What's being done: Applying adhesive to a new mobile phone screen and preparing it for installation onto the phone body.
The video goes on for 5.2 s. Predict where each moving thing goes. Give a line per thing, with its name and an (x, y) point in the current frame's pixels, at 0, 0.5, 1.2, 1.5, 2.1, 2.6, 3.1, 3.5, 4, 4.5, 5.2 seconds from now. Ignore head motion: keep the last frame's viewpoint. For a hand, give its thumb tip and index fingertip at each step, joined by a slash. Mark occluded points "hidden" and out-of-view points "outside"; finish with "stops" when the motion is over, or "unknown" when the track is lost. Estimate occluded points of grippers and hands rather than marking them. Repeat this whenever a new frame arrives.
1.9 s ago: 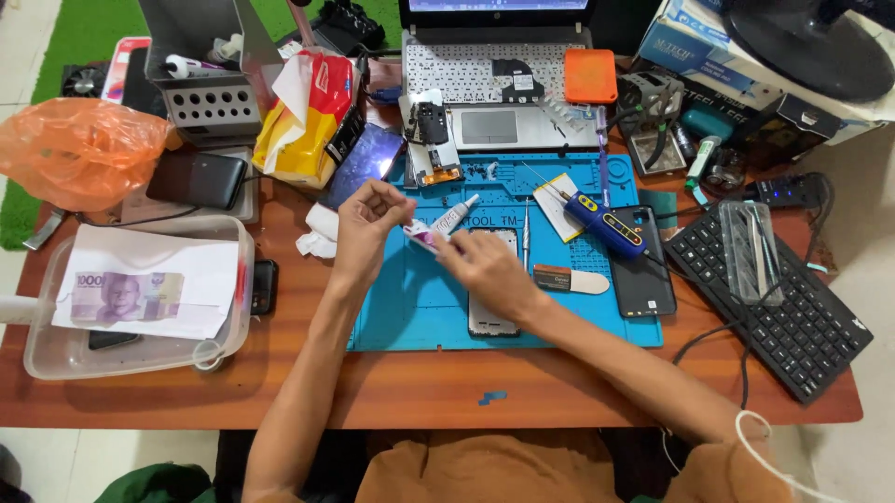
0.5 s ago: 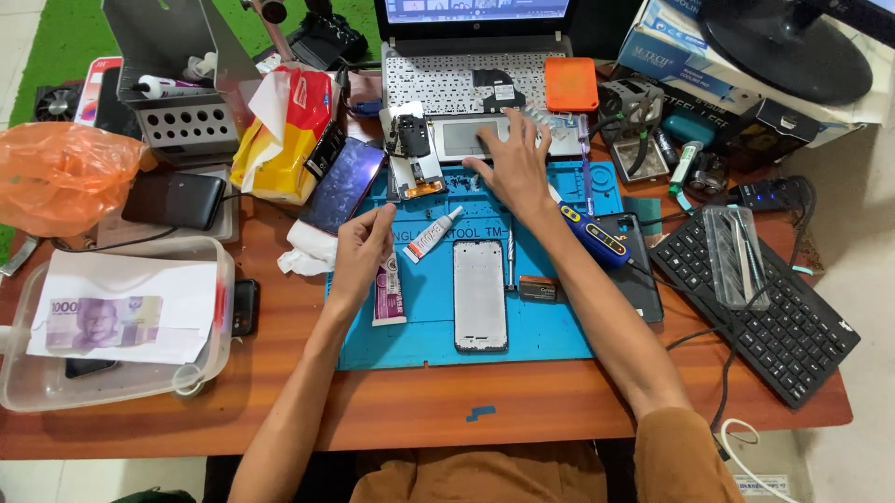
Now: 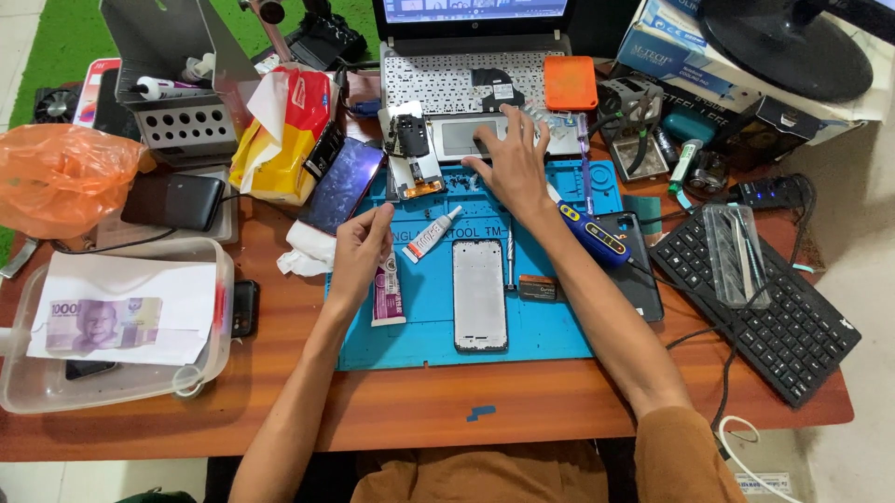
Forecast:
left hand: (390, 204)/(394, 247) (389, 203)/(393, 246) (390, 204)/(393, 246) (389, 203)/(393, 246) (389, 204)/(394, 246) (388, 202)/(394, 246) (389, 204)/(394, 246) (388, 204)/(393, 246) (393, 205)/(398, 246) (434, 235)/(432, 248) (449, 252)/(448, 239)
right hand: (466, 156)/(477, 138) (466, 156)/(475, 127) (465, 155)/(476, 133) (464, 156)/(477, 141) (465, 155)/(471, 118) (464, 156)/(472, 132) (466, 157)/(482, 135) (465, 156)/(475, 137) (466, 156)/(473, 107) (468, 146)/(477, 120) (511, 228)/(512, 214)

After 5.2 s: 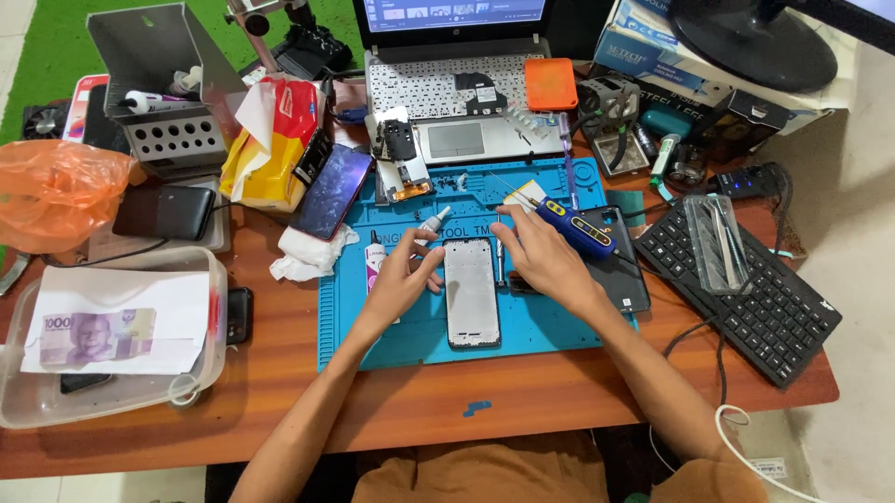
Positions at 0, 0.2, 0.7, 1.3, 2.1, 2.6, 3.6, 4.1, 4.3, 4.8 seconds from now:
phone body frame: (471, 292) (471, 292) (471, 292) (471, 292) (472, 258) (470, 264) (435, 246) (413, 231) (366, 205) (356, 198)
left hand: (439, 250)/(437, 238) (439, 251)/(437, 237) (439, 253)/(436, 238) (440, 251)/(436, 237) (420, 235)/(422, 218) (428, 242)/(474, 238) (397, 229)/(456, 231) (375, 217)/(437, 214) (320, 195)/(381, 180) (314, 191)/(364, 177)
right hand: (497, 224)/(498, 211) (504, 234)/(502, 226) (505, 235)/(495, 219) (496, 238)/(499, 228) (478, 266)/(493, 205) (473, 274)/(514, 196) (493, 234)/(488, 220) (478, 234)/(491, 262) (454, 210)/(454, 205) (421, 166)/(430, 154)

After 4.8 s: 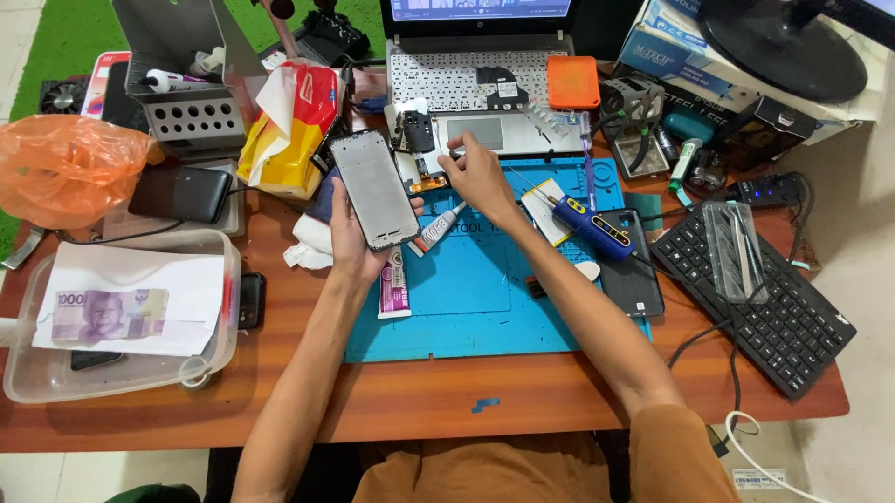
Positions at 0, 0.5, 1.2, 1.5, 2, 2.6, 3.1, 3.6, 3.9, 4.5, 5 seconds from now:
phone body frame: (375, 189) (382, 191) (380, 192) (395, 196) (432, 216) (421, 212) (409, 203) (408, 204) (409, 206) (419, 210) (452, 234)
replacement phone screen: (421, 152) (423, 146) (469, 142) (513, 154) (524, 184) (507, 212) (489, 223) (490, 223) (491, 221) (492, 220) (484, 214)
left hand: (334, 179)/(384, 168) (344, 179)/(393, 173) (338, 179)/(392, 165) (359, 183)/(412, 174) (401, 202)/(449, 193) (412, 218)/(422, 181) (404, 217)/(408, 176) (404, 218)/(409, 176) (404, 219)/(410, 177) (417, 224)/(415, 179) (460, 252)/(447, 192)
right hand: (440, 159)/(449, 148) (437, 158)/(445, 153) (484, 157)/(486, 151) (520, 188)/(518, 159) (564, 192)/(518, 196) (509, 272)/(530, 193) (503, 277)/(518, 198) (504, 277)/(523, 196) (504, 277)/(527, 193) (504, 277)/(530, 192) (493, 269)/(518, 196)

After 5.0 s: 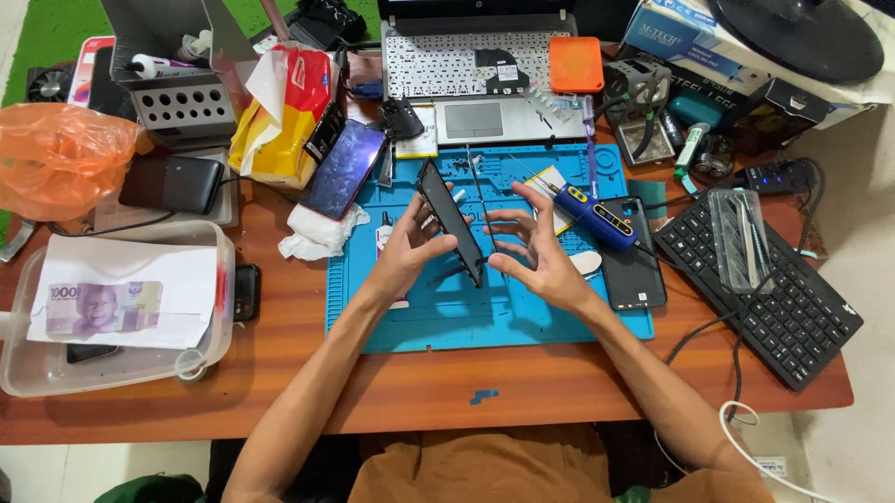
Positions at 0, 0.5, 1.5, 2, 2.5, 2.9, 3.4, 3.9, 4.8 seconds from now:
phone body frame: (449, 224) (453, 224) (450, 222) (450, 219) (451, 219) (453, 221) (445, 219) (449, 220) (481, 249)
replacement phone screen: (481, 204) (476, 207) (465, 215) (463, 215) (459, 216) (460, 220) (450, 216) (454, 217) (482, 243)
left hand: (457, 243)/(444, 180) (461, 244)/(442, 179) (464, 246)/(446, 184) (465, 247)/(449, 185) (467, 247)/(451, 181) (465, 243)/(451, 184) (448, 228)/(429, 178) (459, 233)/(435, 184) (456, 245)/(475, 241)
right hand: (491, 260)/(517, 184) (486, 260)/(510, 188) (475, 270)/(489, 201) (472, 271)/(474, 212) (470, 272)/(464, 221) (471, 274)/(463, 226) (507, 232)/(500, 210) (471, 260)/(461, 225) (504, 257)/(509, 231)

